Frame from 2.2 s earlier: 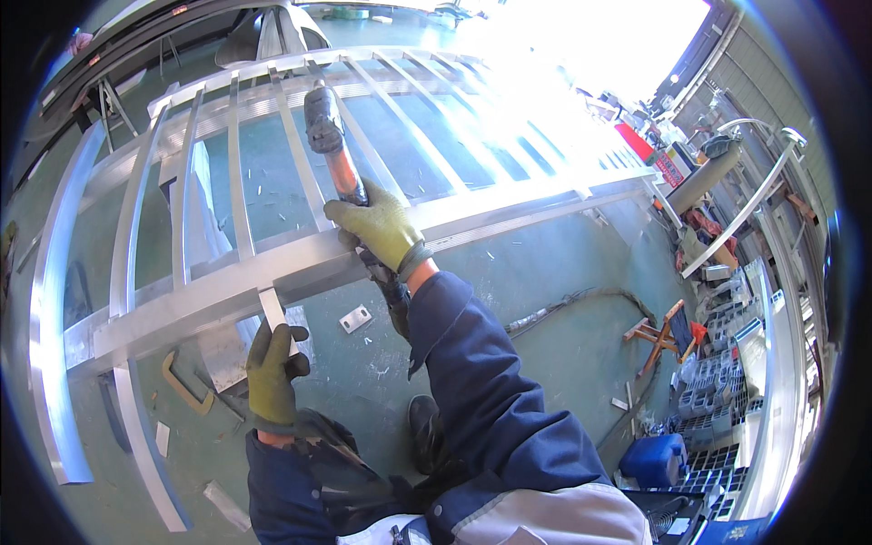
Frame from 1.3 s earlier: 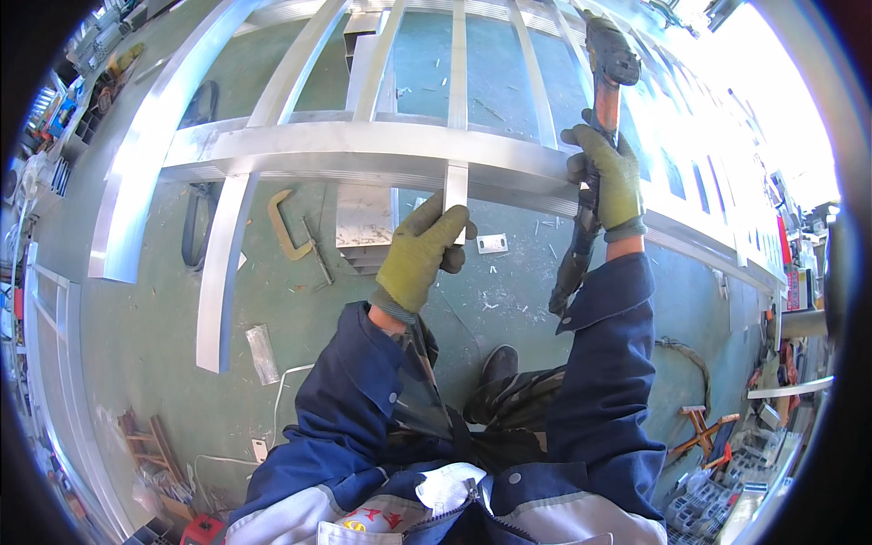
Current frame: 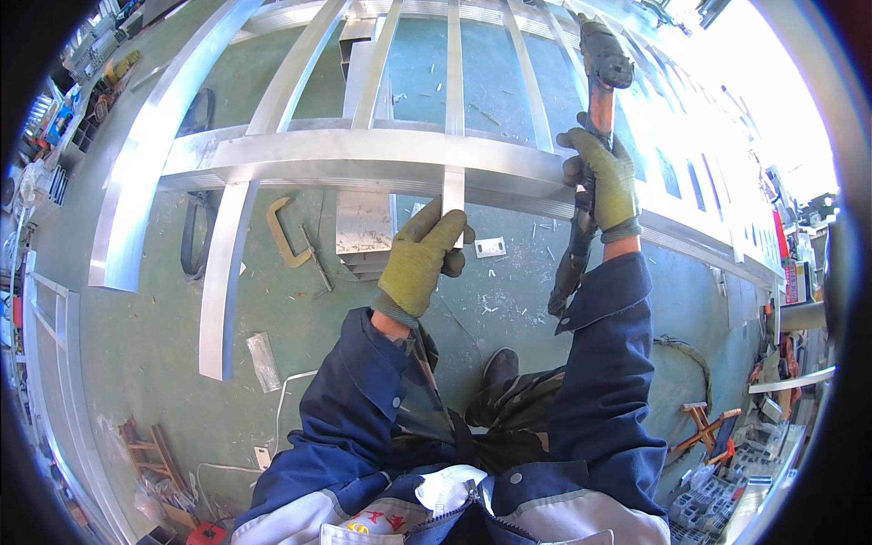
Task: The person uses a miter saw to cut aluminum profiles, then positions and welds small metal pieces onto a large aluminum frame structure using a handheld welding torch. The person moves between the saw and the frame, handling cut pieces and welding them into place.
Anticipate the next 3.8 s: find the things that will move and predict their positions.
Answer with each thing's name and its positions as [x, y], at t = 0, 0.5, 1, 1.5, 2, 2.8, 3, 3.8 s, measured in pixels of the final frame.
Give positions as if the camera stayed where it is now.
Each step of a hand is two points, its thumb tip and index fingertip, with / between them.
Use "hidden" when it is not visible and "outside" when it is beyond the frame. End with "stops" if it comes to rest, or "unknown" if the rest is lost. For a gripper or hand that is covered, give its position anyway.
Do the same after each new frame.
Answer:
handheld welding torch: [601, 109] [600, 108] [600, 107] [599, 108] [598, 106] [594, 105] [595, 104] [627, 120]
right hand: [577, 135]/[578, 125] [578, 135]/[577, 126] [576, 134]/[576, 128] [577, 134]/[573, 136] [576, 135]/[575, 130] [570, 136]/[572, 140] [571, 136]/[573, 141] [604, 168]/[603, 141]

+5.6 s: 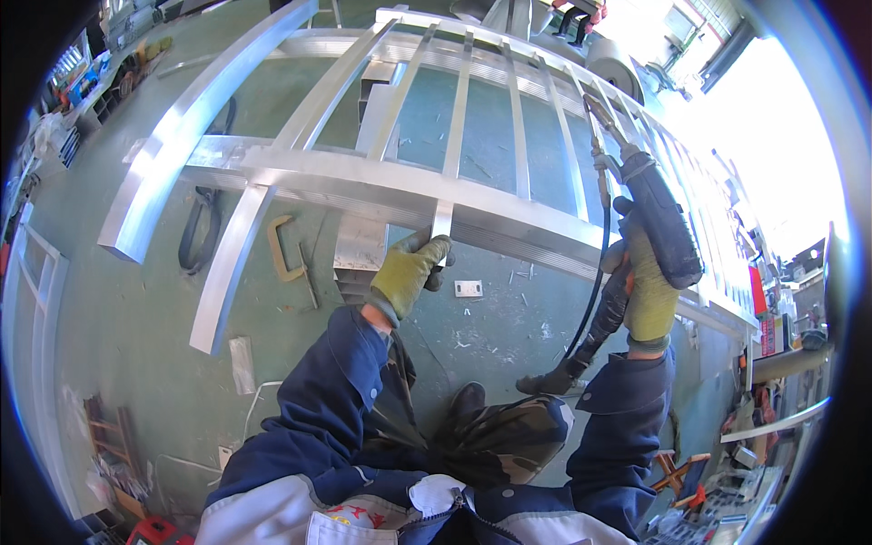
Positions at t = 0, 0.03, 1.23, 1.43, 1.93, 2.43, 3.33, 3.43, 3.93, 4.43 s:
handheld welding torch: [653, 211] [655, 211] [532, 257] [529, 258] [526, 258] [525, 259] [524, 259] [525, 259] [533, 261] [546, 264]
right hand: [631, 229]/[626, 218] [628, 229]/[625, 219] [552, 288]/[528, 222] [547, 287]/[524, 222] [543, 287]/[520, 225] [541, 286]/[520, 225] [544, 286]/[515, 219] [548, 286]/[516, 219] [550, 285]/[527, 228] [557, 289]/[543, 237]

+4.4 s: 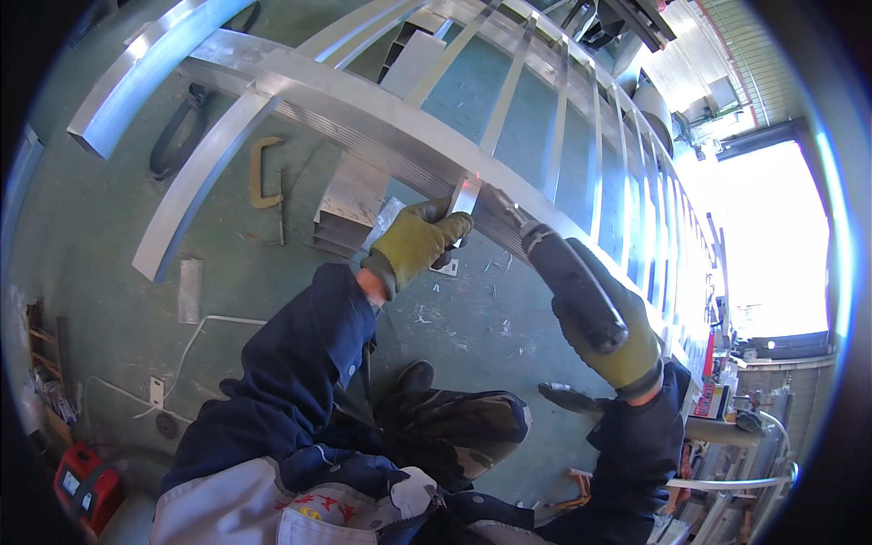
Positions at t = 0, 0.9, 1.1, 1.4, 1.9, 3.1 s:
handheld welding torch: [567, 279] [687, 265] [733, 221] [725, 4] [498, 56] [437, 123]
short aluminum tube piece: [465, 200] [430, 228] [438, 236] [457, 238] [475, 215] [469, 214]
left hand: [468, 216]/[466, 210] [430, 245]/[421, 271] [436, 249]/[434, 274] [448, 255]/[448, 279] [469, 224]/[463, 253] [472, 212]/[471, 236]
right hand: [569, 307]/[574, 251] [674, 288]/[664, 289] [726, 254]/[713, 259] [729, 31]/outside [530, 89]/[471, 91] [508, 136]/[450, 161]

